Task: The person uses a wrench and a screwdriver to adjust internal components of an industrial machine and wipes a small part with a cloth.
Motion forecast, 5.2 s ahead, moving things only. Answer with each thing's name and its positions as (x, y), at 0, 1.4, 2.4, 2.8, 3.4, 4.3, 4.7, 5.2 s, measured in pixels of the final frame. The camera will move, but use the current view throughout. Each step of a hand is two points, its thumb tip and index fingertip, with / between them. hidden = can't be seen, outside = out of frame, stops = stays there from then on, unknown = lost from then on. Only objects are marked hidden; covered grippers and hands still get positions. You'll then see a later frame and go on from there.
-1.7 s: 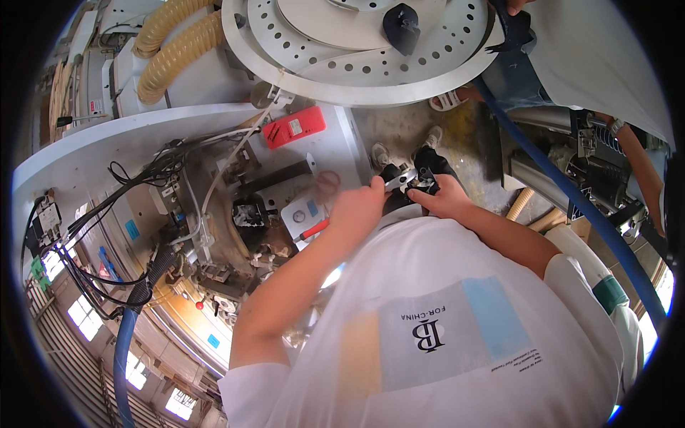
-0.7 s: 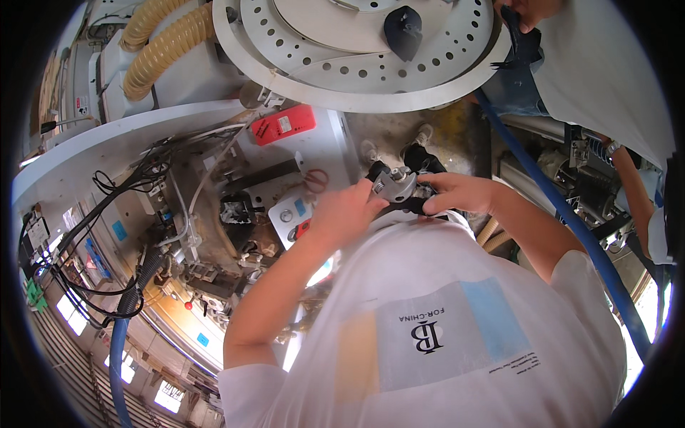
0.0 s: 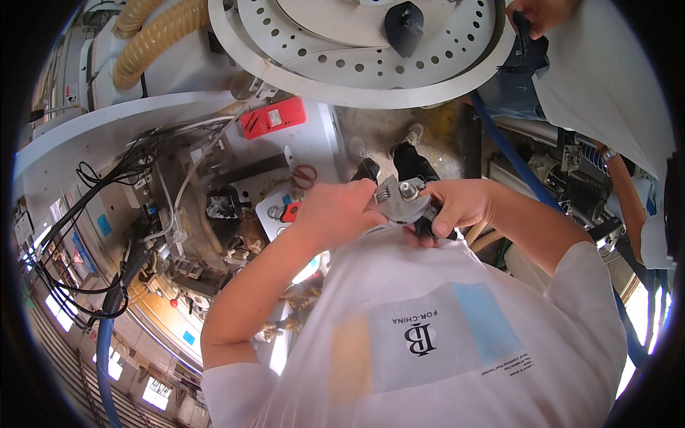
adjustable wrench with red handle: (345, 207) (379, 172) (389, 235) (348, 187) (381, 202) (321, 225) (348, 206) (368, 228)
black cloth: (430, 223) (434, 135) hidden hidden (369, 171) (372, 190) (373, 199) (367, 198)
small threaded metal part: (409, 189) (419, 132) hidden hidden (356, 180) (363, 199) (366, 208) (360, 206)
left hand: (378, 214)/(369, 195) (380, 194)/(366, 182) (439, 242)/(422, 232) (311, 134)/(299, 131) (384, 221)/(377, 214) (262, 182)/(248, 176) (316, 203)/(342, 203) (418, 268)/(399, 250)
right hand: (430, 234)/(410, 230) (416, 152)/(421, 138) (385, 200)/(387, 195) (395, 222)/(403, 213) (372, 177)/(365, 170) (379, 212)/(379, 207) (380, 200)/(374, 194) (359, 176)/(361, 173)

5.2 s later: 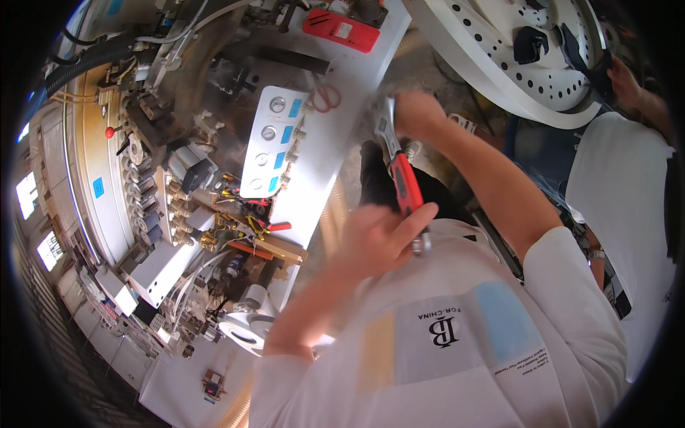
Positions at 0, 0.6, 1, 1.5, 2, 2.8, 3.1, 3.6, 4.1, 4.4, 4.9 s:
adjustable wrench with red handle: (399, 163) (346, 138) (388, 177) (382, 173) (342, 131) (368, 181) (367, 188) (382, 186) (376, 204) (364, 215) (365, 208)
black cloth: (408, 138) (406, 131) (403, 141) (400, 153) (396, 164) (407, 128) (411, 127) (417, 115) (411, 114) (408, 110) (433, 117)
small threaded metal part: (395, 140) (392, 130) (388, 141) (382, 154) (377, 166) (384, 124) (390, 129) (400, 121) (402, 127) (398, 128) (421, 131)
left hand: (418, 239)/(422, 203) (317, 120)/(332, 141) (401, 218)/(398, 202) (403, 191)/(388, 160) (329, 101)/(329, 105) (375, 201)/(364, 198) (372, 208)/(362, 206) (392, 210)/(387, 214) (375, 231)/(372, 245) (354, 238)/(374, 248) (362, 232)/(361, 228)
right hand: (399, 122)/(400, 122) (409, 140)/(407, 127) (402, 123)/(401, 114) (389, 155)/(391, 152) (397, 173)/(401, 162) (400, 139)/(402, 126) (405, 138)/(407, 129) (413, 127)/(413, 110) (415, 128)/(404, 112) (413, 128)/(399, 112) (446, 133)/(424, 116)

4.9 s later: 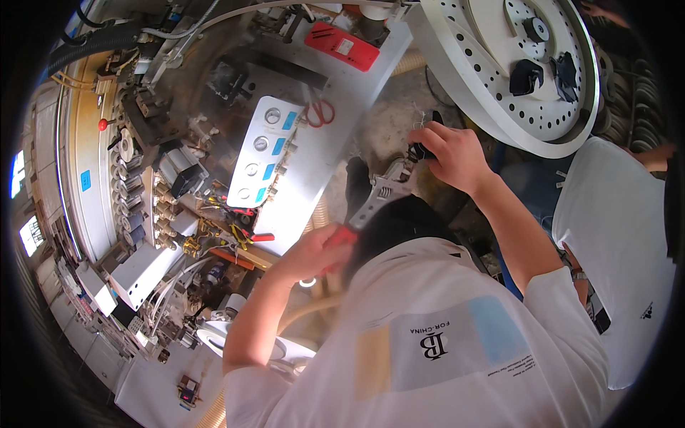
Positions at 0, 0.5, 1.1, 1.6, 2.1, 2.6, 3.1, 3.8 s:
adjustable wrench with red handle: (353, 226) (363, 250) (375, 246) (378, 249) (369, 239) (363, 257) (350, 231) (317, 207)
black cloth: (426, 141) (437, 157) (452, 163) (458, 178) (447, 158) (442, 165) (434, 154) (460, 165)
small threaded metal part: (413, 154) (421, 168) (431, 164) (434, 175) (423, 164) (420, 168) (415, 138) (449, 147)
left hand: (349, 250)/(347, 246) (340, 290)/(350, 268) (364, 275)/(361, 256) (356, 283)/(362, 259) (364, 262)/(365, 241) (361, 282)/(369, 260) (358, 248)/(367, 230) (329, 220)/(322, 220)
right hand: (436, 158)/(417, 141) (441, 170)/(425, 152) (448, 169)/(440, 146) (464, 205)/(449, 157) (445, 166)/(436, 143) (448, 172)/(436, 146) (444, 140)/(427, 132) (472, 151)/(454, 147)

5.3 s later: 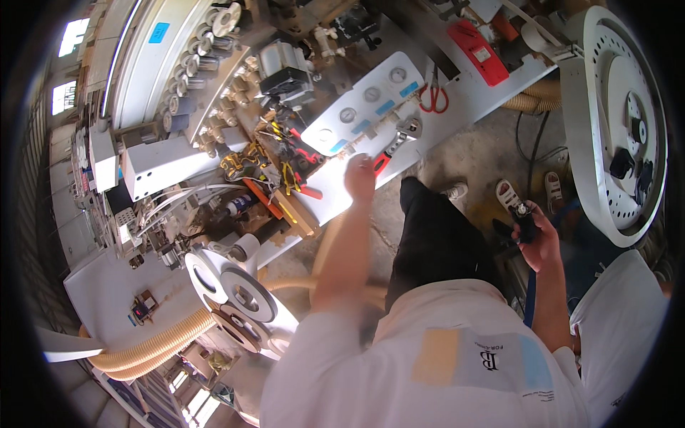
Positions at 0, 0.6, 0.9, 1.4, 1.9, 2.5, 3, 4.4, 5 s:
black cloth: (523, 225) (493, 246) (492, 243) (534, 247) (542, 254) (530, 256) (506, 265) (536, 290) (553, 292)
small threaded metal part: (522, 211) (488, 215) (487, 221) (524, 225) (527, 239) (511, 242) (483, 260) (513, 285) (534, 286)
screwdriver with red and black handle: hidden hidden (307, 190) (436, 216) (455, 245) (436, 242) (428, 251) (450, 274) (455, 281)
left hand: (366, 158)/(365, 155) (296, 136)/(301, 141) (298, 168)/(302, 165) (402, 245)/(408, 231) (409, 264)/(416, 240) (398, 258)/(404, 234) (394, 259)/(403, 239) (409, 274)/(433, 255) (405, 291)/(426, 267)
right hand: (536, 215)/(526, 203) (512, 246)/(502, 229) (481, 257)/(491, 225) (513, 249)/(532, 229) (524, 253)/(543, 234) (515, 259)/(532, 239) (490, 276)/(501, 252) (521, 300)/(532, 277) (534, 300)/(549, 276)

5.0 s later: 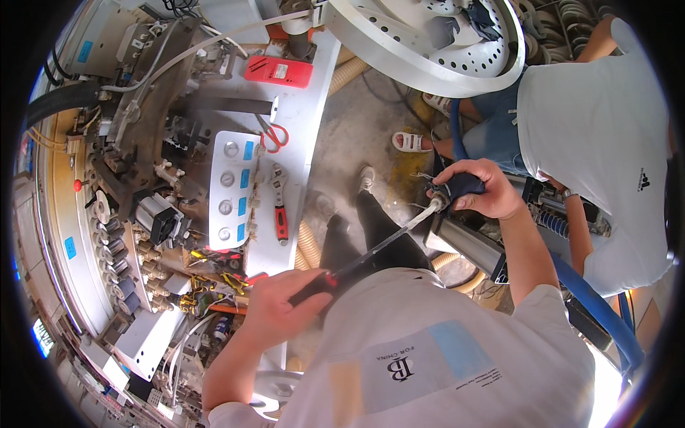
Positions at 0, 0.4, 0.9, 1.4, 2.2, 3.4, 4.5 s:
black cloth: (461, 186) (471, 179) (467, 179) (463, 171) (437, 180) (418, 202) (405, 193)
small threaded metal part: (439, 200) (458, 184) (454, 182) (453, 175) (414, 182) (400, 212) (399, 210)
screwdriver with red and black handle: (359, 262) (339, 271) (223, 272) (239, 264) (353, 241) (356, 253) (362, 257)
left hand: (326, 302)/(325, 273) (322, 309)/(326, 293) (245, 307)/(270, 290) (255, 297)/(277, 285) (340, 270)/(334, 254) (351, 272)/(345, 264) (354, 279)/(347, 264)
right hand: (452, 208)/(443, 180) (467, 197)/(456, 165) (464, 193)/(454, 162) (456, 181)/(456, 156) (427, 190)/(429, 169) (413, 215)/(405, 196) (410, 165)/(395, 178)

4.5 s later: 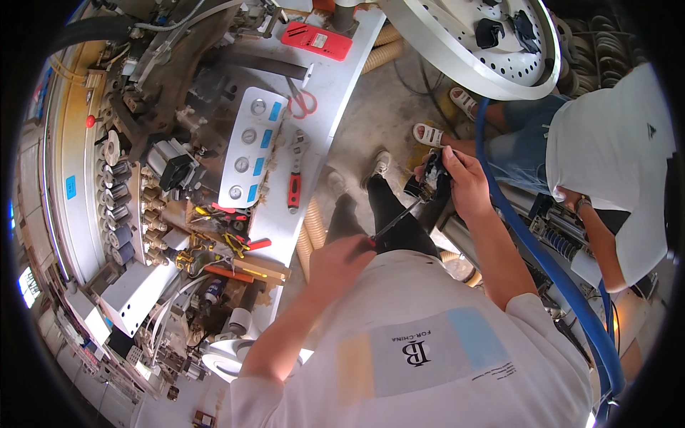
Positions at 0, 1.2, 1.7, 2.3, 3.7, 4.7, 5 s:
black cloth: (436, 175) (435, 176) (448, 202) (448, 211) (450, 187) (362, 108) (334, 72)
small threaded metal part: (426, 192) (405, 182) (423, 206) (440, 187) (217, 80) (292, 157) (301, 160)
screwdriver with red and black handle: (380, 233) (358, 229) (345, 226) (375, 230) (265, 184) (300, 220) (308, 214)
left hand: (368, 254)/(364, 237) (349, 253)/(347, 238) (326, 244)/(323, 224) (361, 253)/(363, 234) (271, 207)/(293, 195) (307, 243)/(312, 238) (316, 241)/(319, 235)
right hand: (445, 149)/(427, 159) (428, 183)/(431, 162) (439, 198)/(442, 197) (455, 166)/(436, 163) (457, 174)/(450, 177) (378, 113)/(374, 110) (341, 84)/(342, 84)

